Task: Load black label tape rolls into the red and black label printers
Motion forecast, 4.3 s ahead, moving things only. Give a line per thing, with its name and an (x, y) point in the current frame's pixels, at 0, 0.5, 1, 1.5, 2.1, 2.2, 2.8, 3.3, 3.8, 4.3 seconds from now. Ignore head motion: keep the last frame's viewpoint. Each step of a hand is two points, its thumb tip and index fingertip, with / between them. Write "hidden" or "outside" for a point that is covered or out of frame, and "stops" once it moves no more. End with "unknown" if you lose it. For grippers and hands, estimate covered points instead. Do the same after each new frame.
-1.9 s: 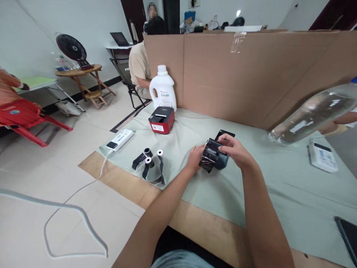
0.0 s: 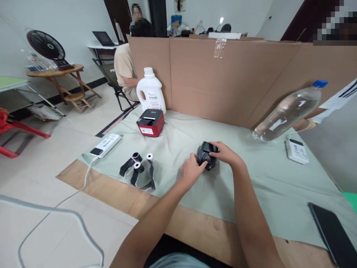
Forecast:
black label printer: (207, 155) (208, 154) (207, 156) (205, 155) (278, 164) (276, 164) (280, 165) stops
red label printer with black lid: (151, 123) (151, 123) (151, 123) (151, 123) (151, 123) (151, 123) (152, 123) (164, 125) (203, 153) (206, 154)
left hand: (206, 162)/(198, 157) (207, 167)/(200, 154) (205, 168)/(197, 151) (205, 167)/(196, 151) (206, 168)/(206, 158) (206, 167)/(207, 158) (139, 118)/(138, 115) (153, 124)/(152, 118) (189, 154)/(189, 147) (191, 155)/(193, 149)
right hand: (210, 154)/(207, 144) (212, 146)/(211, 140) (209, 149)/(213, 145) (199, 153)/(212, 140) (270, 157)/(286, 151) (269, 157)/(285, 152) (164, 133)/(167, 120) (166, 139)/(178, 121) (205, 169)/(217, 152) (206, 170)/(219, 154)

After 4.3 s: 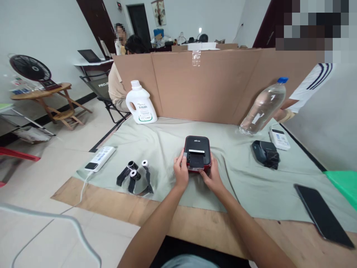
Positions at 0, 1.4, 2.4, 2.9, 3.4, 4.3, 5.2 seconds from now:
black label tape roll: (145, 165) (145, 165) (145, 165) (144, 165) (185, 135) (221, 148) (229, 160)
left hand: (183, 156)/(184, 150) (183, 151)/(185, 146) (182, 146)/(186, 146) (183, 151)/(185, 146) stops
right hand: (199, 168)/(209, 151) (198, 151)/(197, 151) (143, 144)/(147, 141) (142, 168)/(145, 165) (186, 141)/(182, 138) (216, 149)/(215, 146) (225, 160)/(226, 156)

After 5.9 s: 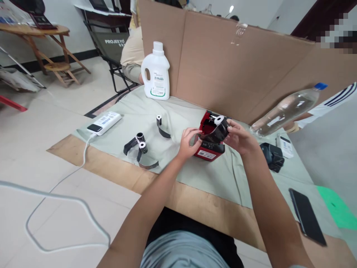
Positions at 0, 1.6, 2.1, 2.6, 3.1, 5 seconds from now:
red label printer with black lid: (211, 144) (211, 141) (211, 140) (211, 140) (209, 142) (151, 99)
left hand: (200, 139)/(202, 134) (208, 155)/(211, 156) (205, 145)/(203, 129) (204, 143)/(203, 133) (194, 133)/(193, 127) (141, 93)/(141, 96)
right hand: (226, 129)/(225, 126) (224, 133)/(223, 129) (220, 140)/(224, 130) (222, 139)/(221, 132) (224, 141)/(221, 134) (150, 109)/(160, 99)

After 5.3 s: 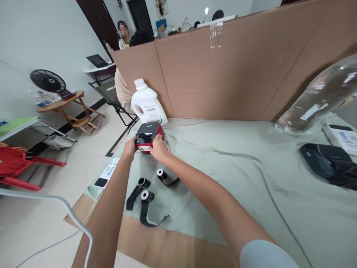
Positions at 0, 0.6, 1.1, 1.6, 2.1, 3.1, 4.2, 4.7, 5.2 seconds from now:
black label printer: (327, 164) (322, 160) (245, 157) (217, 165) (218, 164) (217, 162) (220, 164) (220, 162) (222, 160)
black label tape roll: hidden hidden hidden hidden hidden hidden (220, 165) (217, 158) (200, 138)
left hand: (138, 137)/(139, 138) (182, 181)/(189, 174) (240, 264)/(242, 234) (215, 208)/(224, 208) (202, 168)/(209, 157) (202, 170)/(210, 158) (211, 164)/(210, 156) stops
right hand: (149, 147)/(158, 134) (309, 157)/(331, 143) (244, 164)/(258, 149) (220, 159)/(234, 144) (231, 163)/(233, 149) (231, 163)/(232, 149) (231, 155)/(225, 147) (222, 156)/(219, 153) (207, 139)/(206, 138)

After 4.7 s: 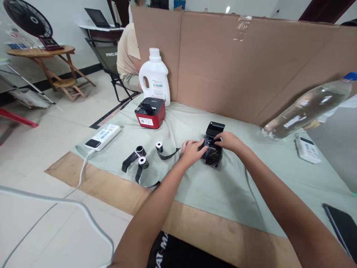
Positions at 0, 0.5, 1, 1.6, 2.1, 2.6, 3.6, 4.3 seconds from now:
black label printer: (213, 149) (212, 147) (213, 141) (212, 141) (213, 144) (211, 152) (215, 146) (215, 147)
black label tape roll: (160, 147) (160, 147) (160, 147) (160, 147) (160, 147) (204, 133) (213, 141) hidden
black label tape roll: (211, 144) (211, 113) (146, 127) (145, 132) stops
left hand: (206, 147)/(205, 141) (207, 147)/(205, 141) (204, 147)/(204, 140) (206, 148)/(203, 139) (209, 149)/(205, 140) (205, 145)/(202, 135) (208, 157)/(214, 149) (207, 157)/(214, 157)
right hand: (216, 143)/(213, 141) (214, 118)/(212, 118) (148, 116)/(152, 122) (145, 136)/(143, 132) (156, 148)/(159, 147) (206, 133)/(207, 129) (216, 141)/(209, 137) (219, 134)/(215, 131)

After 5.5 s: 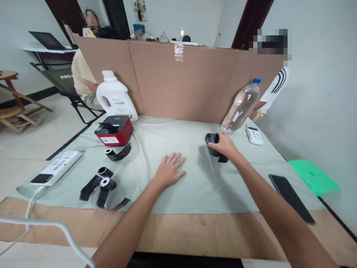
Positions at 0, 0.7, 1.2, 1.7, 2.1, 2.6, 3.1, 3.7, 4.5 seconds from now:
black label printer: (215, 145) (241, 149) stops
red label printer with black lid: (114, 130) (114, 130) (116, 129) (143, 123) (184, 149) stops
black label tape roll: hidden hidden hidden hidden hidden hidden (180, 150) (181, 146) (159, 137)
left hand: (184, 170)/(186, 157) (171, 161)/(170, 159) (100, 128)/(100, 129) unknown
right hand: (208, 143)/(214, 137) (198, 142)/(203, 127) unknown

